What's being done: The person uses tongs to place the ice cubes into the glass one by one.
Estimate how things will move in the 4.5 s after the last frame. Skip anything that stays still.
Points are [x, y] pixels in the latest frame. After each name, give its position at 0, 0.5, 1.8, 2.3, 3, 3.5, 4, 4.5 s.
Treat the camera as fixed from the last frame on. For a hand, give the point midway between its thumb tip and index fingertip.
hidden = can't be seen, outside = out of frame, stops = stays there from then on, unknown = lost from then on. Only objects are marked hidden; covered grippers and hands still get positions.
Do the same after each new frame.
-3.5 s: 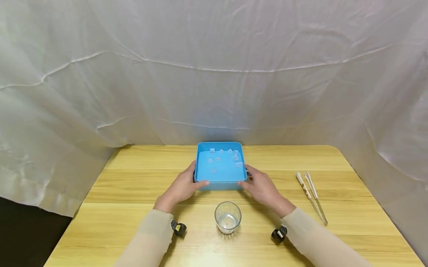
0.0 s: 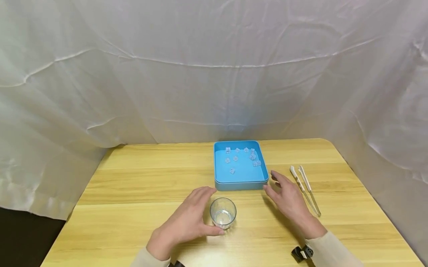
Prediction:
clear drinking glass: [223, 213] [223, 213] [223, 213] [223, 212] [223, 208] [223, 206] [224, 204] [225, 200]
white-tipped metal tongs: [306, 189] [306, 189] [306, 188] [306, 188] [306, 187] [306, 185] [308, 182] [302, 170]
left hand: [222, 209] [227, 211] [227, 212] [226, 211] [225, 208] [226, 205] [226, 203] [228, 199]
right hand: [270, 178] [273, 179] [307, 195] [308, 195] [309, 193] [310, 192] [312, 187] [304, 172]

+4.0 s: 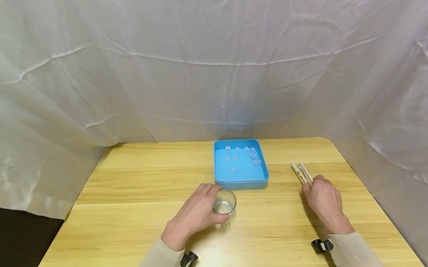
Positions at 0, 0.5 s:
white-tipped metal tongs: [308, 182] [302, 169]
right hand: [312, 187] [305, 171]

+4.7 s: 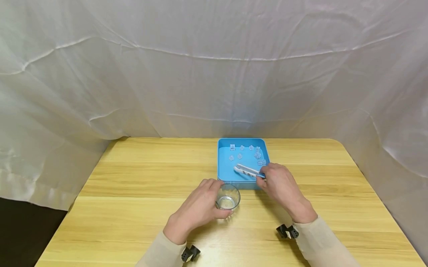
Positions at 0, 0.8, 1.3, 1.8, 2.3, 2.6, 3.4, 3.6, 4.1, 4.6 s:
white-tipped metal tongs: [257, 174] [260, 172] [261, 172] [258, 175] [252, 186] [249, 190] stops
clear ice cube: [237, 168] [238, 166] [238, 164] [233, 169] [224, 184] [223, 189] [223, 191] [224, 191] [223, 191] hidden
right hand: [262, 179] [265, 176] [267, 176] [266, 180] [261, 190] [257, 194] stops

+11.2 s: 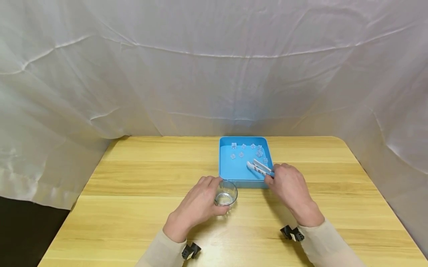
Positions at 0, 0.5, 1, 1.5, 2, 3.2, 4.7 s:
white-tipped metal tongs: [267, 171] [267, 174] [263, 170] [258, 179] [253, 189] [253, 190] [271, 173]
clear ice cube: [251, 165] [249, 165] [242, 160] [234, 172] [228, 185] [226, 199] hidden
right hand: [274, 179] [273, 180] [271, 177] [267, 186] [263, 194] [263, 195] [280, 182]

